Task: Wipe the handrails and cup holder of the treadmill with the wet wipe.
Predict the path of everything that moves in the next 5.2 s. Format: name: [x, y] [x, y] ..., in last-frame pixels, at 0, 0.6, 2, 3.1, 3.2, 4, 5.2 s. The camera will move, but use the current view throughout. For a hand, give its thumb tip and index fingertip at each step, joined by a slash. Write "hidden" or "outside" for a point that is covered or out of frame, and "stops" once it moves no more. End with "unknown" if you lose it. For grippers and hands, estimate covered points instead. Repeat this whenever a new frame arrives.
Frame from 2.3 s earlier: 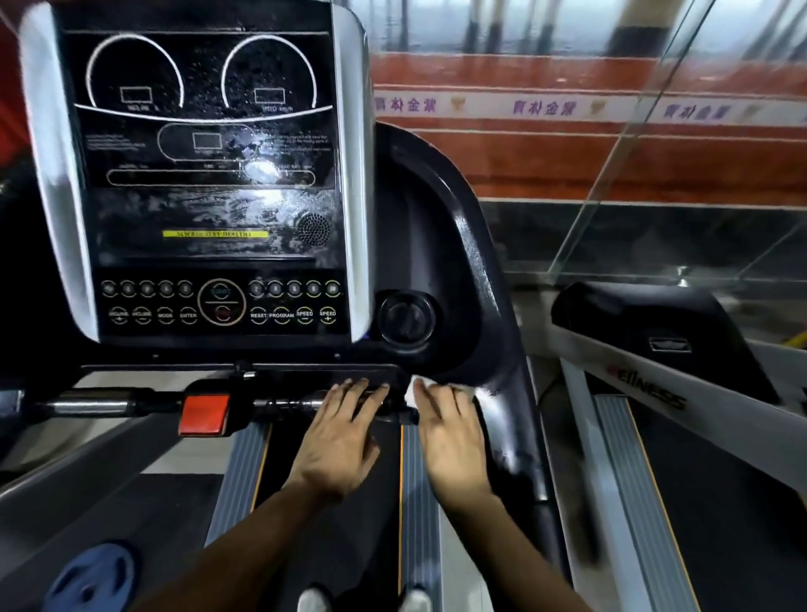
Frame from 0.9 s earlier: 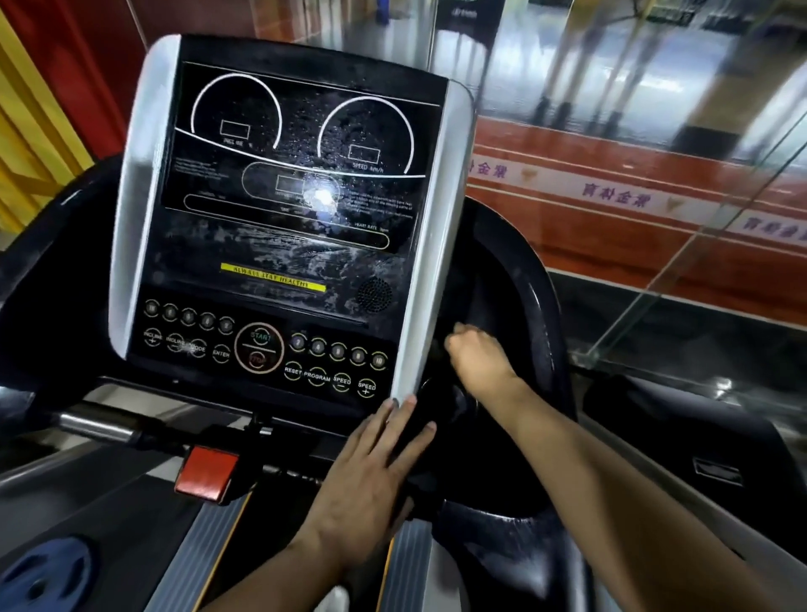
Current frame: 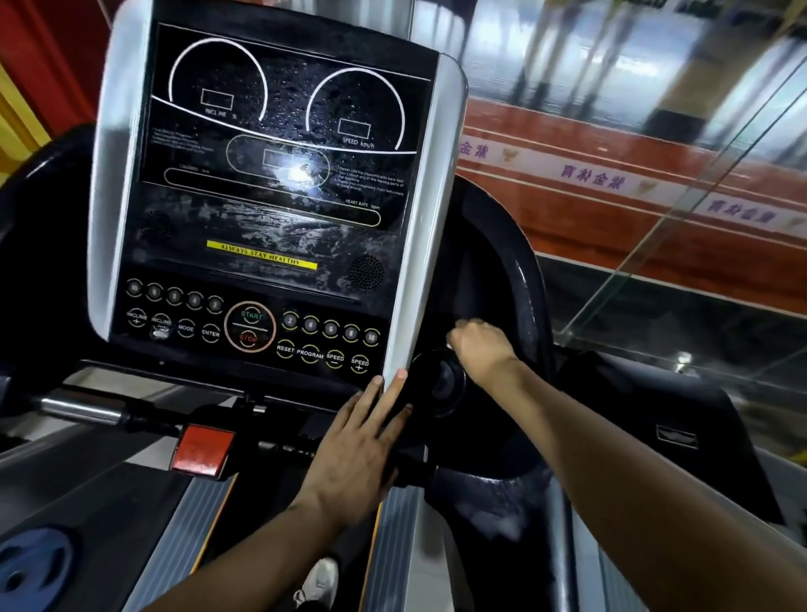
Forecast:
white wet wipe: [492, 339] [529, 367] outside outside outside outside outside
left hand: [397, 467]/[403, 405] [413, 507]/[424, 444] outside outside outside unknown
right hand: [465, 347]/[455, 341] [550, 382]/[531, 368] outside outside outside outside unknown

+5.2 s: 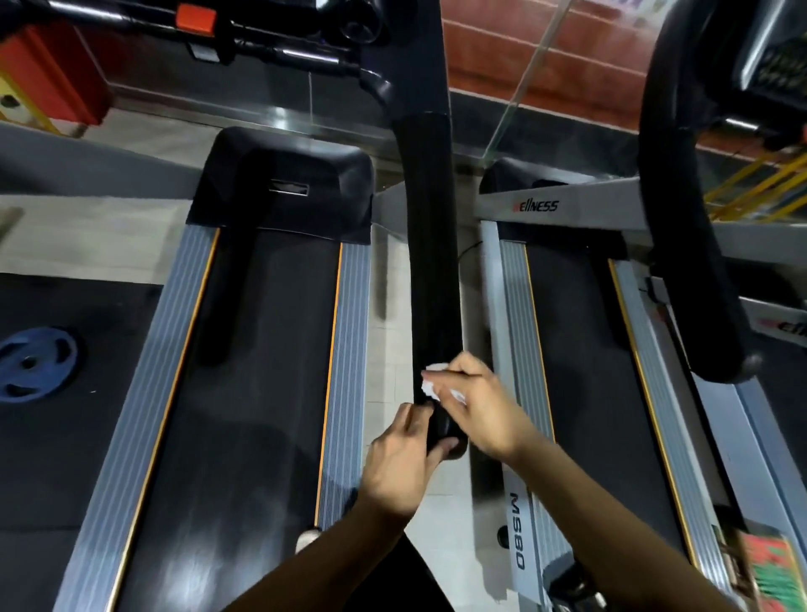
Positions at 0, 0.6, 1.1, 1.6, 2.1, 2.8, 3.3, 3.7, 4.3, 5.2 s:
white wet wipe: [439, 382] [447, 391] [454, 398] [478, 426] [467, 338] [466, 258] [454, 179] [448, 213] [444, 142] [439, 77]
left hand: [455, 433]/[430, 403] [441, 459]/[433, 438] [423, 473]/[435, 432] [433, 466]/[432, 430] [462, 437]/[452, 403] [465, 359]/[446, 325] [456, 313]/[433, 290] [475, 274]/[436, 272] [456, 202]/[425, 194] [457, 139]/[424, 134]
right hand: [439, 387]/[425, 377] [423, 408]/[418, 408] [461, 398]/[450, 384] [485, 434]/[483, 416] [475, 345]/[470, 324] [471, 267]/[468, 245] [461, 192]/[455, 167] [457, 218]/[440, 215] [452, 149]/[435, 141] [446, 75]/[433, 72]

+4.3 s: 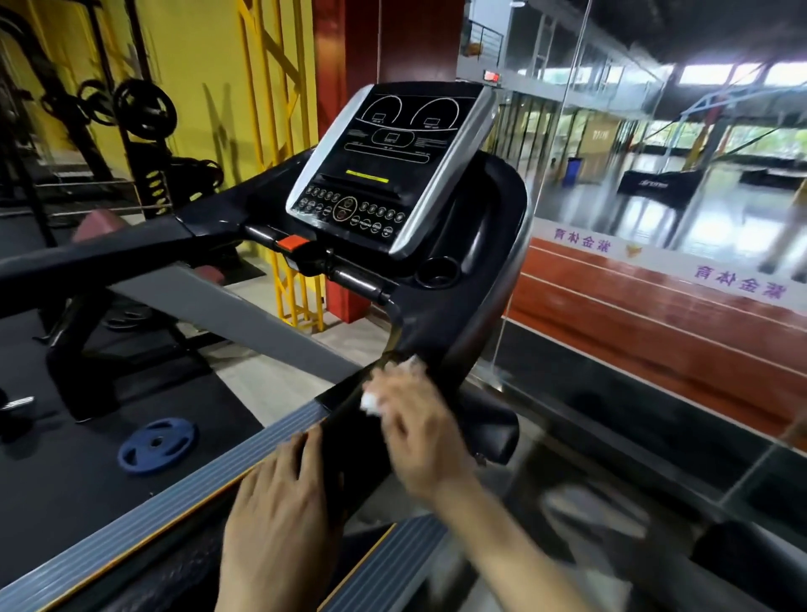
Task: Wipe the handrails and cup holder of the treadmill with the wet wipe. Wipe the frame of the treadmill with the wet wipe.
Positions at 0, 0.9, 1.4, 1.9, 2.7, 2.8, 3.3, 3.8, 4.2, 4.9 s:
white wet wipe: [383, 389] [440, 320] [498, 260] [525, 193] [491, 280] [475, 307] [420, 410] [403, 487] [415, 452] [371, 512]
left hand: [330, 484]/[312, 446] [416, 397]/[380, 373] [461, 352]/[431, 324] [456, 349]/[431, 322] [450, 365]/[440, 327] [436, 389]/[429, 348] [380, 484]/[377, 422] [371, 497]/[373, 438] stops
right hand: [391, 404]/[373, 383] [451, 321]/[434, 313] [512, 271]/[507, 246] [531, 203]/[525, 182] [499, 299]/[497, 273] [483, 325]/[482, 298] [422, 426]/[429, 398] [406, 481]/[405, 463] [420, 446]/[409, 436] [366, 516]/[375, 491]

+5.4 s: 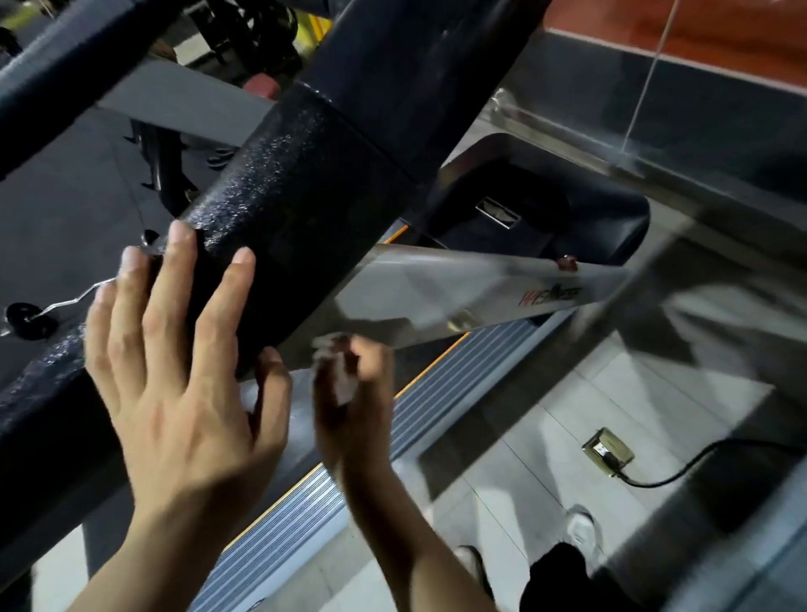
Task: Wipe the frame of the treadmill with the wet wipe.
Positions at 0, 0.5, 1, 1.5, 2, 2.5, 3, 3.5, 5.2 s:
white wet wipe: [337, 366] [429, 244] [534, 255] [533, 254] [555, 253] [574, 251] [582, 243] [583, 259] hidden
left hand: [258, 346]/[230, 255] [434, 319]/[438, 264] [482, 294]/[471, 260] [509, 283]/[504, 259] [536, 284]/[529, 258] [550, 273]/[536, 258] [564, 266]/[550, 254] [569, 266]/[550, 253] unknown
right hand: [332, 358]/[338, 344] [442, 263]/[432, 243] [546, 254]/[532, 253] [545, 266]/[534, 252] [528, 293]/[526, 295] [579, 261]/[581, 245] [588, 256]/[581, 240] [588, 259]/[577, 257] unknown

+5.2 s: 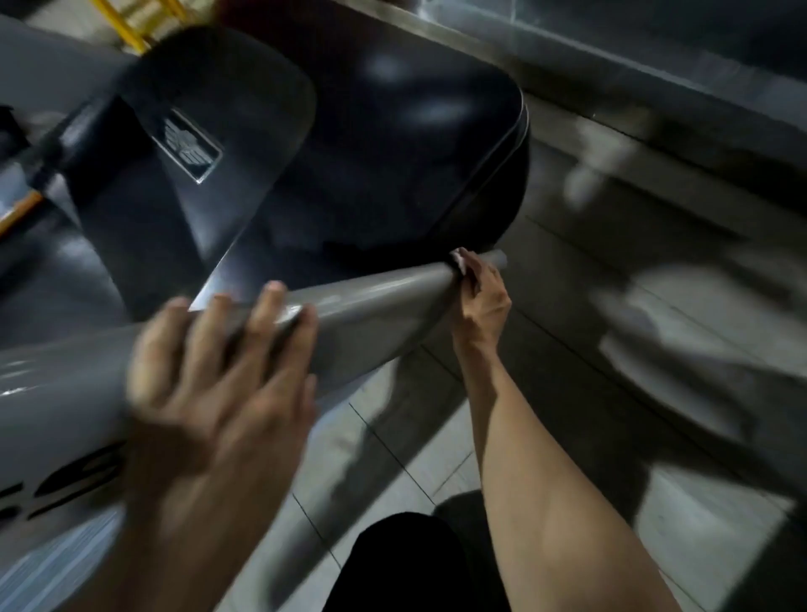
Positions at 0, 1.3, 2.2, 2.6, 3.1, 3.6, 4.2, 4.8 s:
white wet wipe: hidden [382, 307] [486, 288] [440, 337] [224, 401] [308, 409] [237, 437] hidden

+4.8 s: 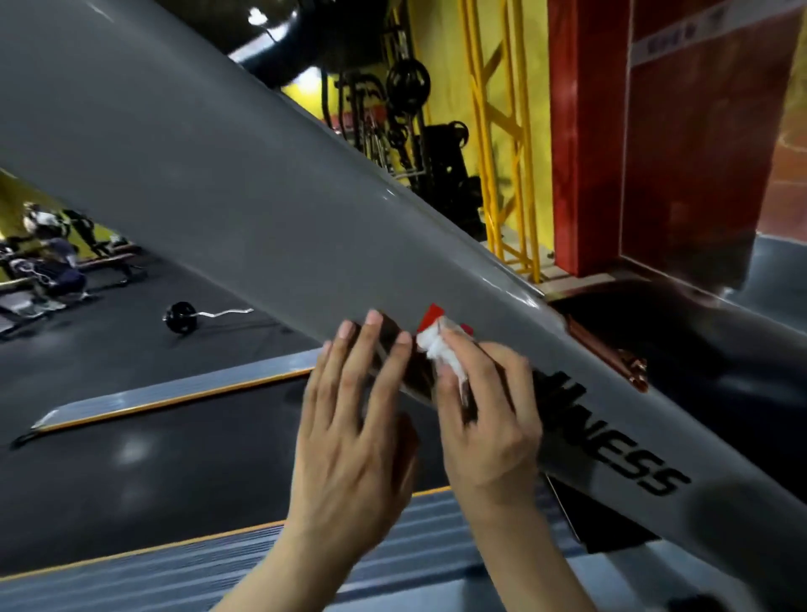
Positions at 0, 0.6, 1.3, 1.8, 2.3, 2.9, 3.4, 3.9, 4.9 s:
white wet wipe: [441, 347] [254, 215] [439, 411] [600, 510] [729, 538] outside outside [710, 293] [698, 361]
left hand: [396, 415]/[392, 336] [251, 355]/[212, 271] [332, 406]/[334, 329] [496, 479]/[507, 413] [667, 553]/[692, 495] [803, 535]/[768, 507] outside/[765, 392] [716, 362]/[673, 344] [727, 366]/[667, 387]
right hand: [451, 362]/[453, 331] [283, 246]/[264, 190] [454, 411]/[445, 391] [617, 518]/[609, 501] [726, 534]/[726, 517] outside outside [718, 299]/[699, 288] [716, 361]/[694, 363]

